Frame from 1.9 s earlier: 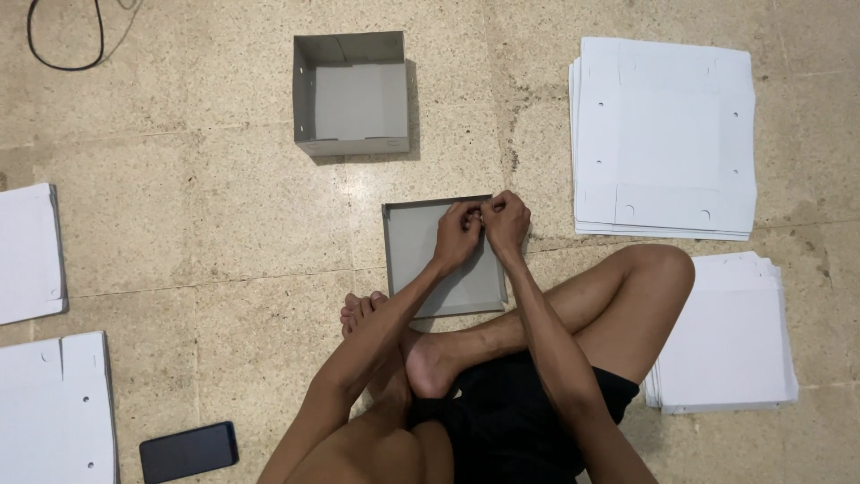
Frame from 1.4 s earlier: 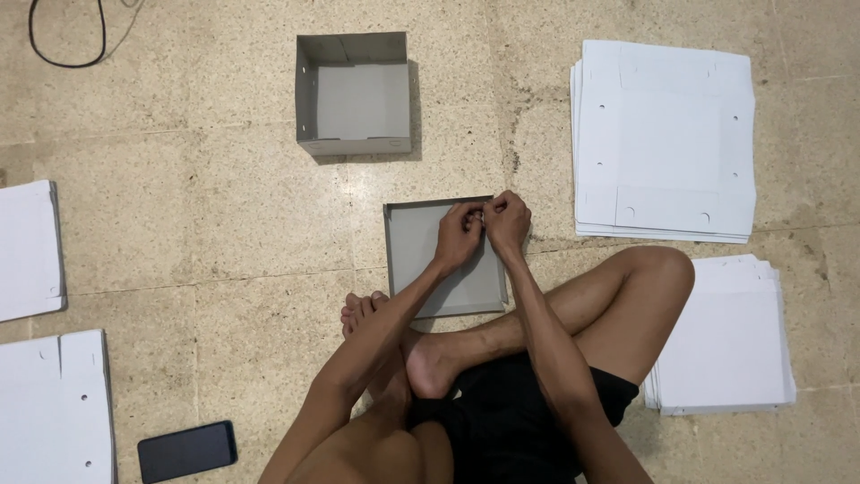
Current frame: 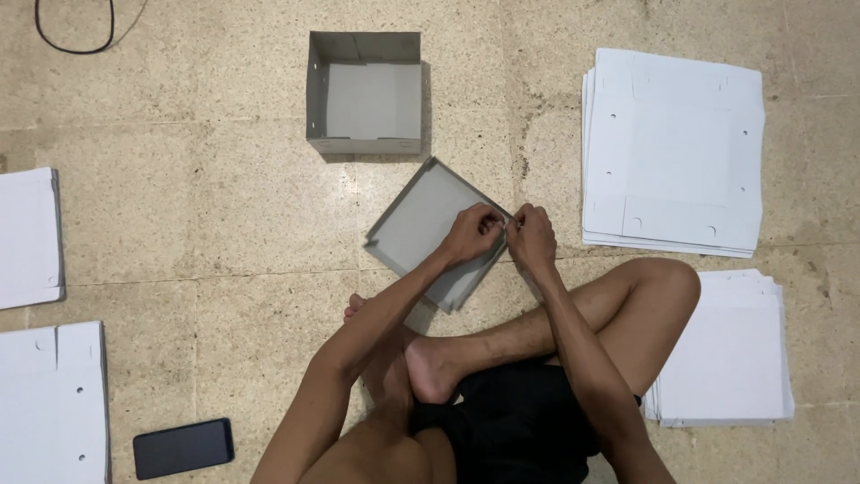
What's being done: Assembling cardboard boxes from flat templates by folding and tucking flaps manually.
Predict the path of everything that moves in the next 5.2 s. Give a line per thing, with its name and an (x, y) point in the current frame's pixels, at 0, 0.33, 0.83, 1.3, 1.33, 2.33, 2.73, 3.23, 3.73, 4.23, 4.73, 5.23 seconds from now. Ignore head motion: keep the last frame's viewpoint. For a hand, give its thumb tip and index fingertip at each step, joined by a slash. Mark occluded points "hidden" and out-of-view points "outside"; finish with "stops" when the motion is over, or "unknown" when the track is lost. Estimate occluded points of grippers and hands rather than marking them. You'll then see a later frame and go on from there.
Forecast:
shallow gray cardboard box lid: (439, 234) (453, 209) (450, 220) (442, 228) (442, 228) (451, 226) (455, 227) (490, 207) (516, 196) (453, 239) (456, 235) (438, 231)
left hand: (499, 226)/(501, 220) (508, 240)/(498, 237) (473, 273)/(472, 267) (433, 286)/(437, 283) (433, 286)/(437, 283) unknown
right hand: (512, 223)/(516, 225) (503, 264)/(506, 263) (472, 302)/(480, 313) (504, 268)/(512, 266) (502, 269)/(511, 269) (496, 280)/(499, 293) (496, 279)/(500, 290) (522, 265)/(524, 282) (547, 266)/(548, 285) (506, 281)/(515, 291) (505, 280)/(514, 296) (491, 275)/(501, 285)

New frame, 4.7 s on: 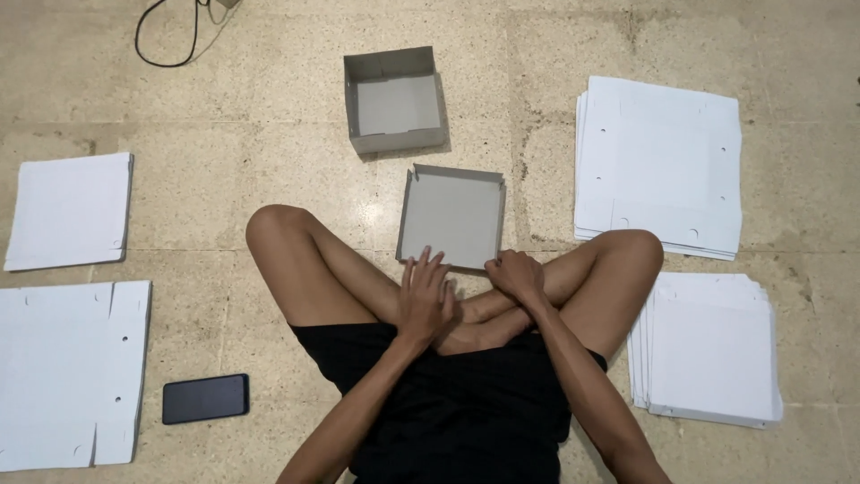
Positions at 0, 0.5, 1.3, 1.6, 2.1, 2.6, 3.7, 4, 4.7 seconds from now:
shallow gray cardboard box lid: (451, 219) (438, 218) (432, 207) (429, 205) stops
left hand: (446, 286)/(448, 264) (478, 272)/(482, 258) (469, 258)/(471, 254) (468, 252)/(471, 248) (475, 250)/(472, 247) (471, 246)/(470, 243) stops
right hand: (495, 262)/(503, 276) (485, 260)/(495, 273) (478, 240)/(486, 261) (480, 241)/(480, 245) (476, 239)/(477, 242) (477, 243)/(477, 247) (477, 236)/(476, 238) (477, 236)/(477, 239) (477, 242)/(476, 245)

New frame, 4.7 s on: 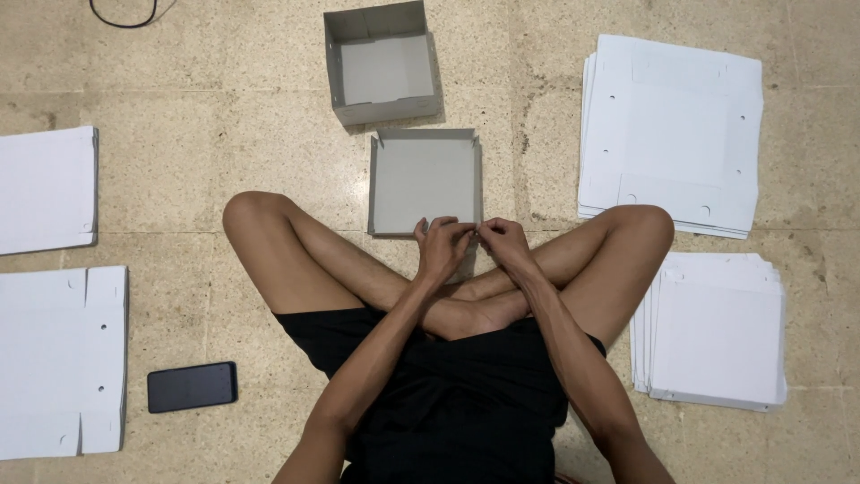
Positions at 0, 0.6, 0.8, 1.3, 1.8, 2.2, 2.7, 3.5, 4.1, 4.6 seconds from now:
shallow gray cardboard box lid: (425, 184) (426, 186) (427, 188) (430, 187) (435, 185) (432, 186) (443, 193) stops
left hand: (469, 234)/(475, 228) (469, 239)/(478, 228) (470, 240)/(479, 229) (473, 239)/(483, 230) (479, 239)/(487, 225) (419, 214)/(412, 205) (396, 237)/(385, 254) (401, 245)/(387, 245) stops
right hand: (478, 230)/(477, 232) (480, 231)/(480, 234) (482, 230)/(483, 235) (488, 230)/(485, 235) (489, 229)/(491, 236) (482, 234)/(489, 245) (491, 239)/(499, 253) stops

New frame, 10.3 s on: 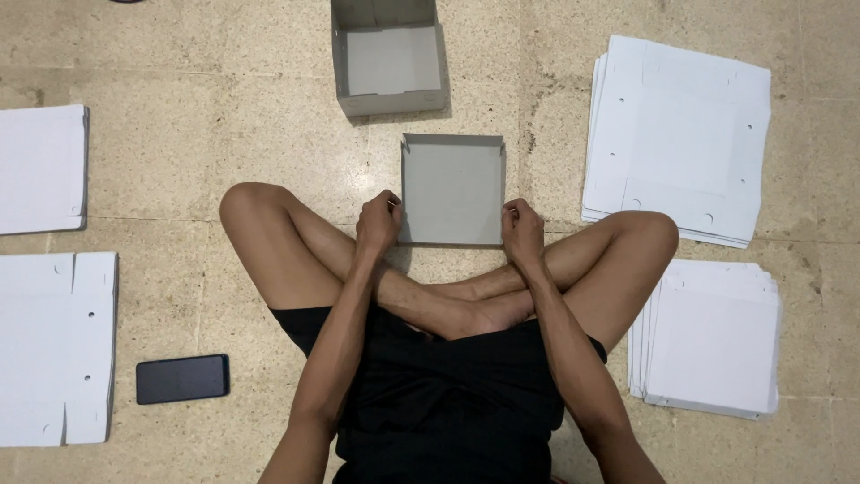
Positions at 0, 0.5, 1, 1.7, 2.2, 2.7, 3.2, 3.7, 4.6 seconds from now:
shallow gray cardboard box lid: (453, 190) (453, 190) (454, 191) (451, 193) (450, 196) (448, 208) (443, 218) stops
left hand: (398, 210)/(397, 206) (402, 210)/(400, 207) (404, 213)/(402, 209) (396, 195)/(396, 190) (471, 165)/(476, 142) (481, 165)/(486, 158) (490, 174)/(486, 167) (492, 176)/(485, 173) (488, 175)/(492, 171)
right hand: (505, 211)/(505, 212) (498, 213)/(498, 214) (497, 214)/(499, 215) (504, 211)/(504, 217) (503, 211)/(503, 216) (502, 215)/(501, 217) (495, 214)/(496, 217) (500, 178)/(495, 185) (497, 173)/(493, 177)

